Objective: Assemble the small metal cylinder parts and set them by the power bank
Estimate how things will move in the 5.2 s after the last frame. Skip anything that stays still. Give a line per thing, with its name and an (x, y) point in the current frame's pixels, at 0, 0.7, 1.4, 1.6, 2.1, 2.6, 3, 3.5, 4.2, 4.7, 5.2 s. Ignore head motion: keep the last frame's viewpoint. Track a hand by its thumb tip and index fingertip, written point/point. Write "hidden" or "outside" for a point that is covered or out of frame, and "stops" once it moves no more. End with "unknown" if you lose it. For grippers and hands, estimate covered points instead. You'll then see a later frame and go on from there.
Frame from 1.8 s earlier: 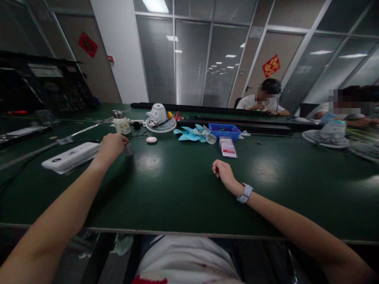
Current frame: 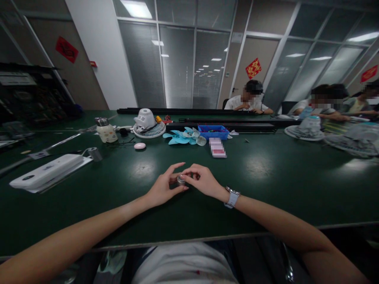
small silver metal cylinder: (181, 181) (160, 168) (116, 159) (104, 157) (104, 157) (104, 157) (104, 157) (104, 157) (104, 157) (114, 153) (159, 172)
left hand: (187, 189)/(185, 164) (168, 169)/(169, 163) (117, 151)/(108, 146) (152, 158)/(152, 149) (189, 189)/(199, 183) (157, 163)/(165, 163) (106, 149)/(112, 142) (103, 149)/(107, 144) (109, 147)/(108, 143) (121, 151)/(117, 141) (164, 167)/(161, 148)
right hand: (182, 177)/(180, 176) (192, 179)/(190, 178) (199, 171)/(192, 171) (204, 167)/(197, 169) (205, 166)/(199, 170) (205, 167)/(199, 171) (204, 168)/(198, 172) stops

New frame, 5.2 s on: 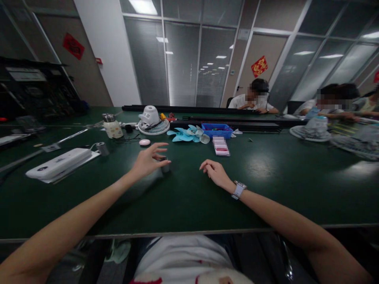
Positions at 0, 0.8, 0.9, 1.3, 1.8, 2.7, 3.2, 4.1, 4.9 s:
small silver metal cylinder: (165, 166) (188, 182) (188, 182) (189, 181) (147, 159) (112, 152) (112, 152) (112, 152) (127, 151)
left hand: (169, 163)/(166, 145) (191, 185)/(187, 157) (192, 185)/(187, 158) (193, 186)/(193, 165) (150, 155)/(151, 152) (197, 195)/(206, 185) (189, 180)/(191, 178) (113, 143)/(111, 143) (135, 149)/(127, 143)
right hand: (206, 166)/(200, 169) (188, 174)/(187, 175) (191, 169)/(189, 170) (196, 177)/(195, 177) (197, 176)/(193, 175) (211, 165)/(206, 166) (210, 165)/(205, 167) stops

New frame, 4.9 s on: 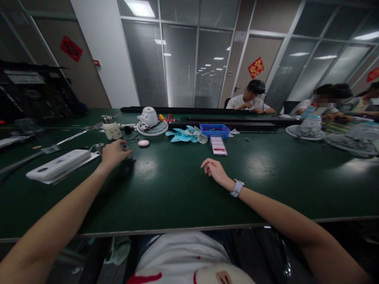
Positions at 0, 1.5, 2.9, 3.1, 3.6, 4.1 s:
small silver metal cylinder: (127, 151) (185, 146) (182, 145) (183, 146) (182, 140) (145, 135)
left hand: (134, 150)/(126, 144) (187, 165)/(187, 148) (186, 159)/(185, 141) (186, 160)/(185, 144) (183, 154)/(183, 145) (143, 146)/(137, 142)
right hand: (207, 165)/(202, 168) (186, 161)/(183, 159) (185, 154)/(185, 155) (183, 150)/(185, 154) (190, 154)/(189, 155) (191, 151)/(188, 152)

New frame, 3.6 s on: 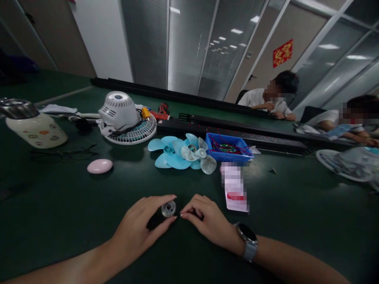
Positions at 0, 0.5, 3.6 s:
small silver metal cylinder: (169, 210) (75, 183) (100, 179)
left hand: (169, 219)/(173, 199) (87, 186)/(79, 172) (109, 183)/(107, 162)
right hand: (183, 215)/(182, 215) (187, 210)/(181, 210) (190, 204)/(183, 205)

